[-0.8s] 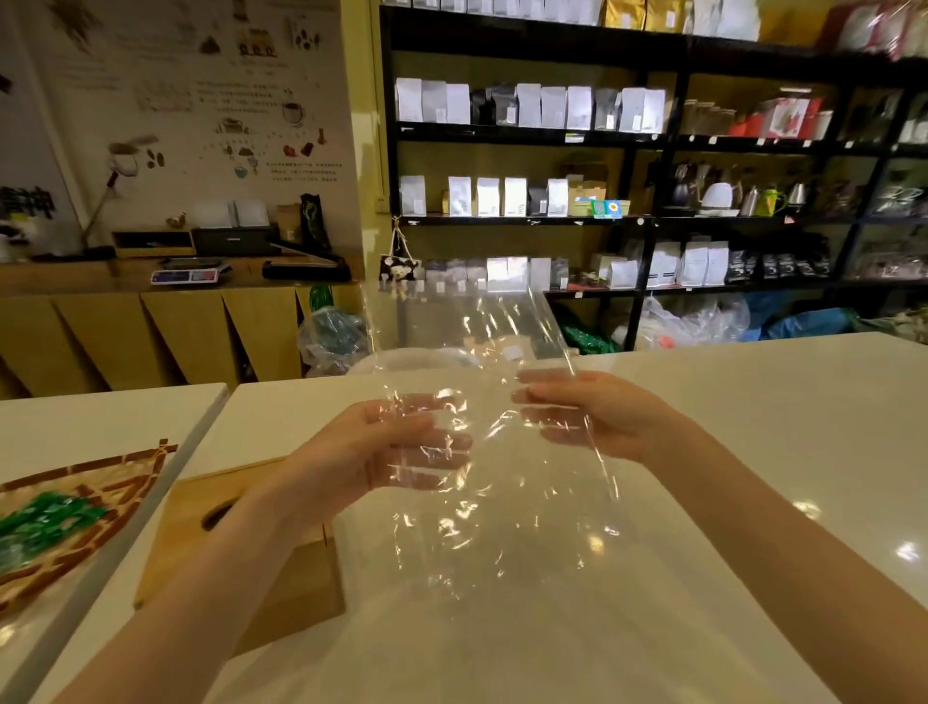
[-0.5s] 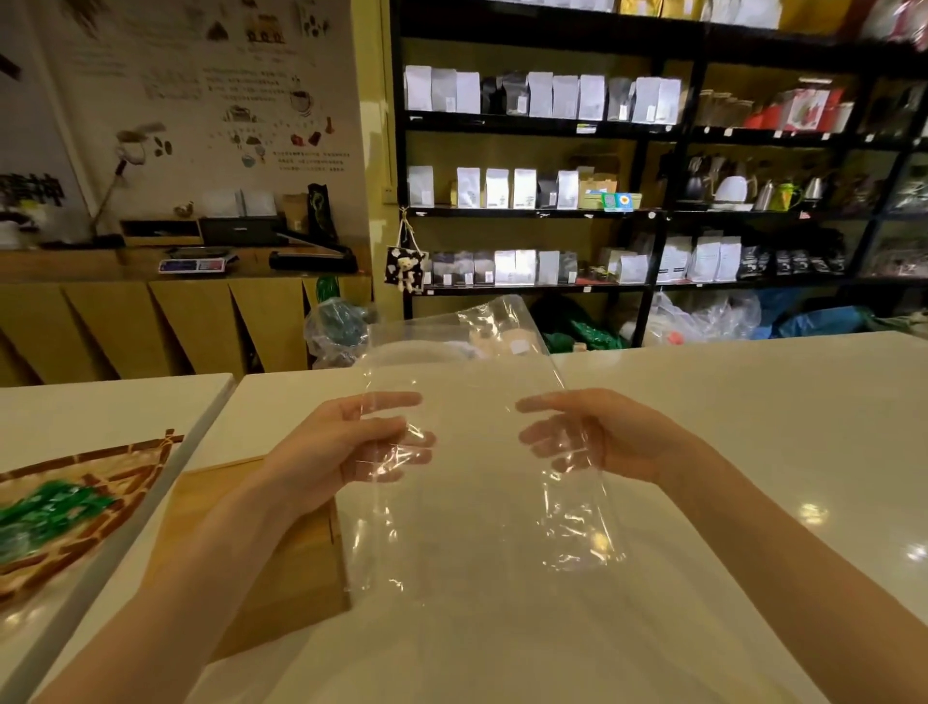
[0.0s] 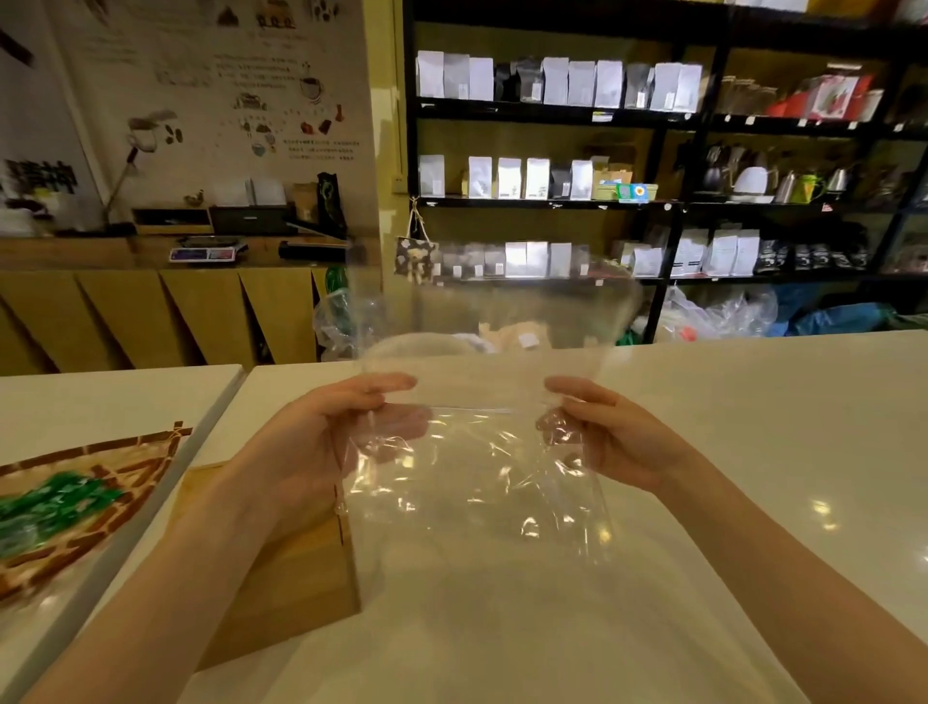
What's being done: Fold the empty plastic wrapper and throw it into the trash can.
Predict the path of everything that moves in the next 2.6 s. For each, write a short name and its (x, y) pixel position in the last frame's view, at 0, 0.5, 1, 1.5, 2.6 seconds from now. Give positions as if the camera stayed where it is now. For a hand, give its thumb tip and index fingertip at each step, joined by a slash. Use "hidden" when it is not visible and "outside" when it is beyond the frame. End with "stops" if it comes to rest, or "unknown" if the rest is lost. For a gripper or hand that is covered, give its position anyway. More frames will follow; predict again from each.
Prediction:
clear plastic wrapper: (481, 409) (464, 468) (505, 412) (443, 616) outside
left hand: (387, 403)/(420, 393) (431, 441)/(448, 400) (473, 411)/(431, 365) (396, 698)/(409, 659) outside
right hand: (563, 405)/(544, 390) (546, 456)/(516, 418) (547, 414)/(523, 390) (548, 625)/(500, 589) outside

